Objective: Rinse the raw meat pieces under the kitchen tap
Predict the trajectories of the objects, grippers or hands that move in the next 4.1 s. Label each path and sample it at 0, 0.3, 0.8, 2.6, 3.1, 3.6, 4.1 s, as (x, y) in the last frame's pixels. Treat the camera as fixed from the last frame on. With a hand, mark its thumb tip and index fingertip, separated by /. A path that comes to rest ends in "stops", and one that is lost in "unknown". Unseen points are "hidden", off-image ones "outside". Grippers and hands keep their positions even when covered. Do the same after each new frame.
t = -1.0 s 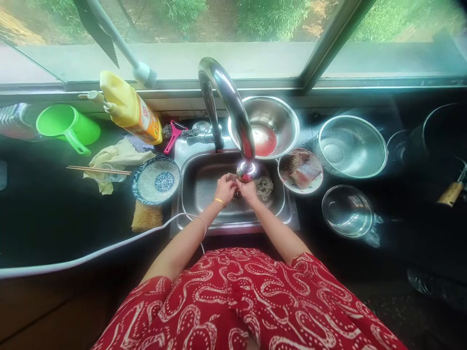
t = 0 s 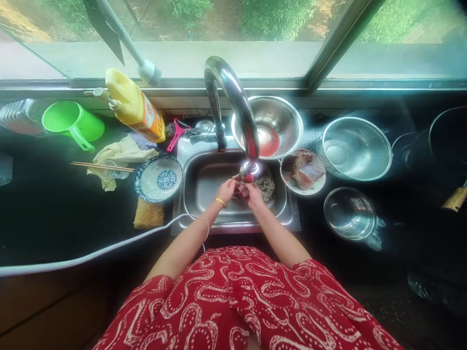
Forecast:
left hand: (236, 183)/(237, 184) (246, 184)/(245, 187) (244, 184)/(245, 185) unknown

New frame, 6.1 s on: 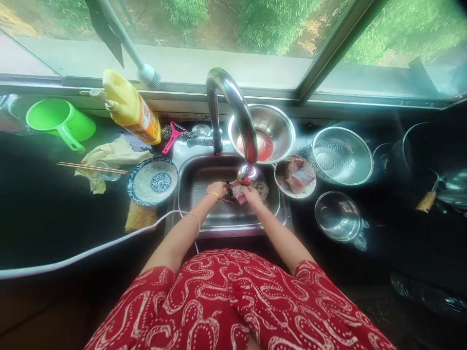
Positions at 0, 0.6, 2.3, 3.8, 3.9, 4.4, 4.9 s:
left hand: (227, 189)/(227, 189) (233, 187)/(232, 185) (240, 185)/(237, 186) (235, 180)/(235, 182) (234, 179)/(236, 181) (243, 189)/(242, 181) (248, 187)/(246, 182)
right hand: (241, 190)/(239, 190) (238, 192)/(237, 191) (241, 188)/(241, 183) (234, 190)/(236, 192) (235, 190)/(236, 191) (240, 185)/(237, 185) (247, 181)/(240, 182)

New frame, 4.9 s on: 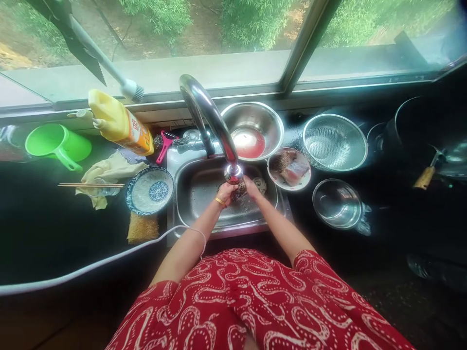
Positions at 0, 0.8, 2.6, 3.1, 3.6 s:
pink raw meat slab: (239, 191) (233, 192) (137, 254) (211, 198) (225, 188)
left hand: (241, 186)/(240, 181) (227, 178)/(232, 183) (153, 279)/(166, 263) unknown

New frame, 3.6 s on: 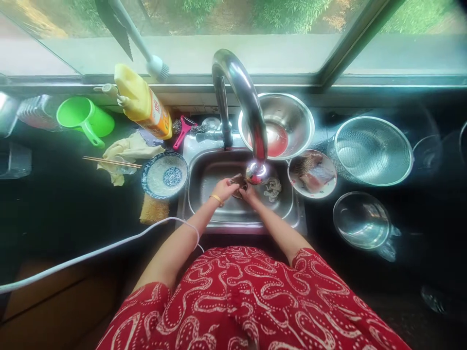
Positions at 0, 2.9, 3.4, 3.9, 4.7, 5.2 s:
pink raw meat slab: (239, 183) (167, 175) stops
left hand: (239, 186)/(236, 188) (238, 186)/(242, 185) (247, 187)/(242, 187) (251, 183)/(250, 189) (252, 187)/(250, 189) (241, 182)/(243, 184)
right hand: (241, 189)/(242, 184) (254, 187)/(255, 184) (251, 183)/(260, 177) (257, 180)/(266, 171) (261, 182)/(264, 177) (258, 183)/(265, 175)

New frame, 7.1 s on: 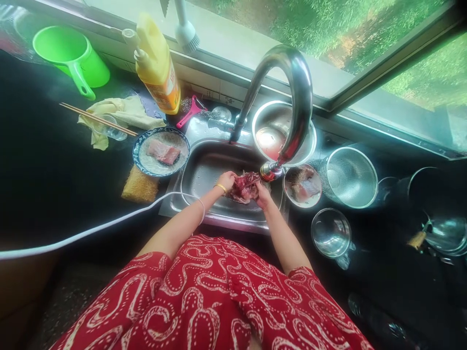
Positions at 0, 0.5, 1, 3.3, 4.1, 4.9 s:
left hand: (232, 178)/(237, 178) (241, 186)/(242, 182) (240, 182)/(240, 186) (247, 183)/(245, 185) (241, 184)/(241, 184) (243, 182)/(244, 186)

